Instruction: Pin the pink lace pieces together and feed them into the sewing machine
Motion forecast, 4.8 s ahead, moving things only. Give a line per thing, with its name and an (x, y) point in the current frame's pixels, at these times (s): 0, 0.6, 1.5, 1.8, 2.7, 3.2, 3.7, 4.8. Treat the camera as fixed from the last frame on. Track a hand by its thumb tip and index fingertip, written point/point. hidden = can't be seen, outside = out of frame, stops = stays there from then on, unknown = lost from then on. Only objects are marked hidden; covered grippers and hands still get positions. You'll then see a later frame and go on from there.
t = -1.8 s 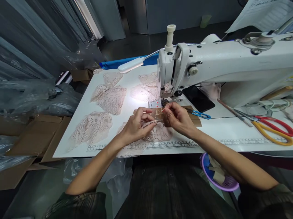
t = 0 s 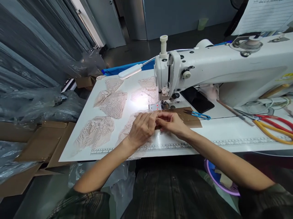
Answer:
pink lace piece: (147, 131) (154, 127) (151, 125) (151, 125) (152, 125) (152, 125) (149, 123) (150, 118)
left hand: (155, 122)/(160, 115) (157, 118)/(160, 115) (158, 115)/(155, 112) (157, 116)/(157, 115) (156, 116)/(154, 122) (156, 116)/(153, 122) (155, 115)/(153, 119) (151, 107)/(150, 111)
right hand: (152, 121)/(154, 121) (161, 124)/(158, 121) (159, 116)/(161, 119) (160, 115)/(162, 117) (158, 120)/(158, 116) (159, 115)/(162, 117) (160, 119)/(158, 118) (155, 113)/(157, 116)

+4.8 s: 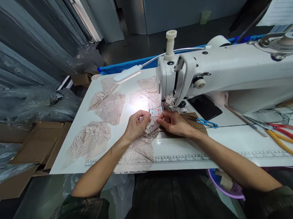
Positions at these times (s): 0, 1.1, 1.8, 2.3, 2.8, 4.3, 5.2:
pink lace piece: (152, 127) (152, 128) (151, 130) (155, 129) (153, 130) (158, 128) (155, 129)
left hand: (153, 115)/(151, 119) (157, 120)/(158, 119) (157, 121)/(158, 124) (158, 123)/(159, 124) (157, 123)/(159, 123) (155, 127)/(156, 129) (157, 121)/(150, 118)
right hand: (156, 122)/(159, 124) (159, 120)/(158, 120) (159, 125)/(156, 120) (168, 118)/(166, 118) (160, 125)/(157, 121) (166, 124)/(161, 121) (166, 118)/(166, 118)

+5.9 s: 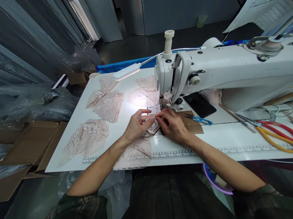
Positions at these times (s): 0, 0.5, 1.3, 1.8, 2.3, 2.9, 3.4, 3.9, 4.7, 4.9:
pink lace piece: (153, 126) (153, 126) (154, 126) (153, 124) (136, 119) (139, 119) stops
left hand: (158, 120)/(152, 114) (158, 121)/(154, 114) (159, 122)/(156, 114) (155, 119)/(153, 113) (134, 109)/(131, 104) (131, 104)/(133, 100) (136, 102)/(136, 105) (134, 104)/(134, 101) (130, 102)/(132, 105) (134, 103)/(135, 104)
right hand: (158, 119)/(157, 119) (159, 117)/(160, 120) (158, 117)/(158, 120) (162, 109)/(164, 117) (147, 124)/(143, 115) (137, 108)/(135, 107) (137, 104)/(137, 109) stops

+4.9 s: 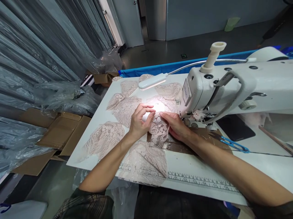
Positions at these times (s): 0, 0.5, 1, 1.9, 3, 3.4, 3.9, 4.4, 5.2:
left hand: (154, 113)/(154, 113) (152, 113)/(155, 114) (158, 117)/(151, 110) (159, 120)/(152, 110) (159, 119)/(153, 111) (159, 118)/(152, 110) (159, 116)/(151, 110) (158, 116)/(151, 111) (156, 117)/(155, 114)
right hand: (159, 114)/(159, 120) (159, 116)/(156, 120) (159, 115)/(158, 115) (161, 119)/(160, 122) (162, 118)/(163, 120) (158, 118)/(158, 117) (158, 117)/(161, 120) (160, 115)/(159, 114) (159, 116)/(159, 111)

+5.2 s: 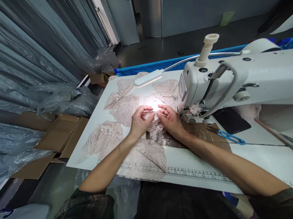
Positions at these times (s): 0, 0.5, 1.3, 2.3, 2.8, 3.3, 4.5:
pink lace piece: (156, 127) (157, 127) (157, 127) (151, 122) (152, 122) (152, 122) (153, 125)
left hand: (154, 114)/(153, 111) (154, 116)/(155, 115) (155, 115)/(152, 114) (151, 111)/(149, 107) (154, 113)/(150, 108) (153, 112)/(150, 108) (156, 116)/(152, 110)
right hand: (157, 114)/(157, 108) (158, 114)/(158, 107) (160, 113)/(159, 107) (156, 112)/(156, 115) (157, 111)/(158, 115) stops

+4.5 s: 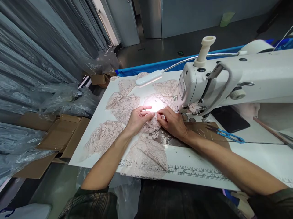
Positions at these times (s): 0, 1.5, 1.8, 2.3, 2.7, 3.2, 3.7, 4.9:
pink lace piece: (153, 124) (154, 126) (155, 125) (154, 125) (155, 125) (154, 123) (157, 126) (174, 149)
left hand: (156, 115)/(152, 109) (158, 116)/(154, 109) (159, 116)/(155, 110) (159, 116)/(155, 109) (159, 115)/(154, 108) (158, 115)/(153, 108) (158, 120)/(154, 109) (179, 143)/(174, 132)
right hand: (158, 115)/(158, 116) (160, 117)/(159, 118) (160, 115)/(160, 117) (159, 112)/(161, 116) (160, 115)/(161, 118) (160, 111)/(161, 116) (161, 116)/(164, 123) (181, 144)/(182, 145)

